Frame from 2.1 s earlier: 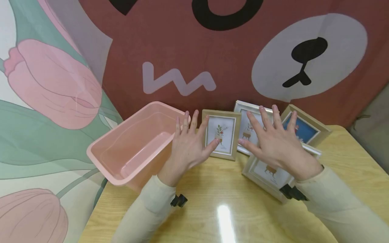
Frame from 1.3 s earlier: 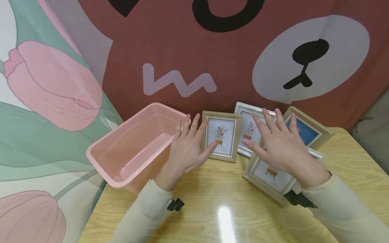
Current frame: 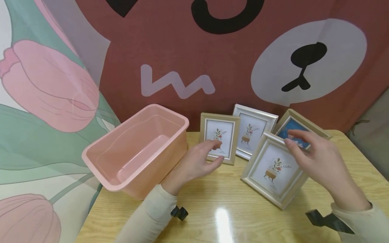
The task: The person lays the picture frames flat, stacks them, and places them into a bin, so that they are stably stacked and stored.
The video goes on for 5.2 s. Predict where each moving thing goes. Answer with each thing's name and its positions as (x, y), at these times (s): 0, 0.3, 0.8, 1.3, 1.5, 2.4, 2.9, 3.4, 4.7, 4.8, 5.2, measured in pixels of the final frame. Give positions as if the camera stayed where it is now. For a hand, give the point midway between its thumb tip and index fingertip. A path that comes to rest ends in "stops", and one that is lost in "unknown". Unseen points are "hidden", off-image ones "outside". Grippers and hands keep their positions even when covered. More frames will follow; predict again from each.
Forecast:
champagne metallic picture frame with plant print: (274, 170) (274, 170) (274, 170) (274, 170) (274, 170) (275, 170) (273, 171) (271, 172) (265, 170) (265, 170) (260, 170)
left hand: (224, 151) (229, 155) (241, 163) (248, 165) (250, 166) (251, 167) (252, 169) (253, 173) (235, 184) (234, 185) (229, 181)
right hand: (291, 136) (295, 140) (305, 147) (313, 155) (315, 156) (318, 158) (318, 158) (316, 157) (308, 155) (308, 155) (303, 157)

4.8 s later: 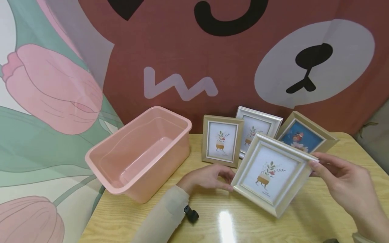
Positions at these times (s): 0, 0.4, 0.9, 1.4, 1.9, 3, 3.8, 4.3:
champagne metallic picture frame with plant print: (268, 174) (263, 174) (258, 174) (254, 174) (251, 176) (250, 180) (244, 183) (241, 184)
left hand: (237, 187) (232, 184) (225, 178) (221, 174) (217, 175) (215, 170) (212, 167) (210, 165)
right hand: (312, 159) (308, 161) (303, 165) (300, 170) (299, 175) (296, 189) (286, 200) (279, 204)

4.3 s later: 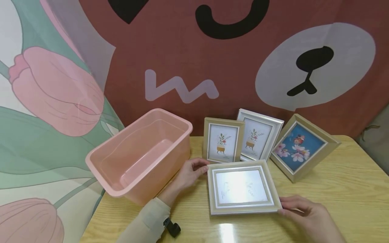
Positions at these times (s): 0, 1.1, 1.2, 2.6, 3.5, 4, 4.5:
champagne metallic picture frame with plant print: (241, 187) (237, 192) stops
left hand: (211, 167) (210, 172) (210, 172) (204, 161) (204, 155) (204, 153) (205, 150)
right hand: (280, 207) (272, 213) (272, 213) (272, 193) (268, 169) (265, 160) (260, 149)

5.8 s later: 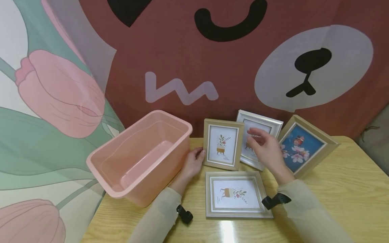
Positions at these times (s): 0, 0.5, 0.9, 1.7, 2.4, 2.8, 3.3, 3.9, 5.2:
right hand: (250, 133) (247, 127) (246, 124) (246, 124) (247, 121) (248, 121) (250, 121) (251, 120) (250, 123)

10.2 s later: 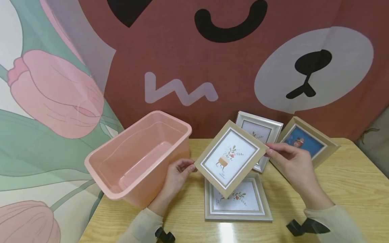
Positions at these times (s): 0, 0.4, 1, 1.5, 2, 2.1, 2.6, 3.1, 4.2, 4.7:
light wooden picture frame with plant print: (230, 159) (229, 159) (228, 160) (230, 161) (229, 163) (229, 163) (230, 164) (230, 168) (234, 176) (236, 181)
left hand: (197, 166) (195, 164) (194, 162) (196, 162) (196, 162) (196, 163) (198, 162) (198, 162) (203, 165) (206, 168)
right hand: (268, 148) (268, 153) (268, 160) (268, 165) (269, 169) (269, 169) (269, 175) (268, 184) (272, 198) (274, 204)

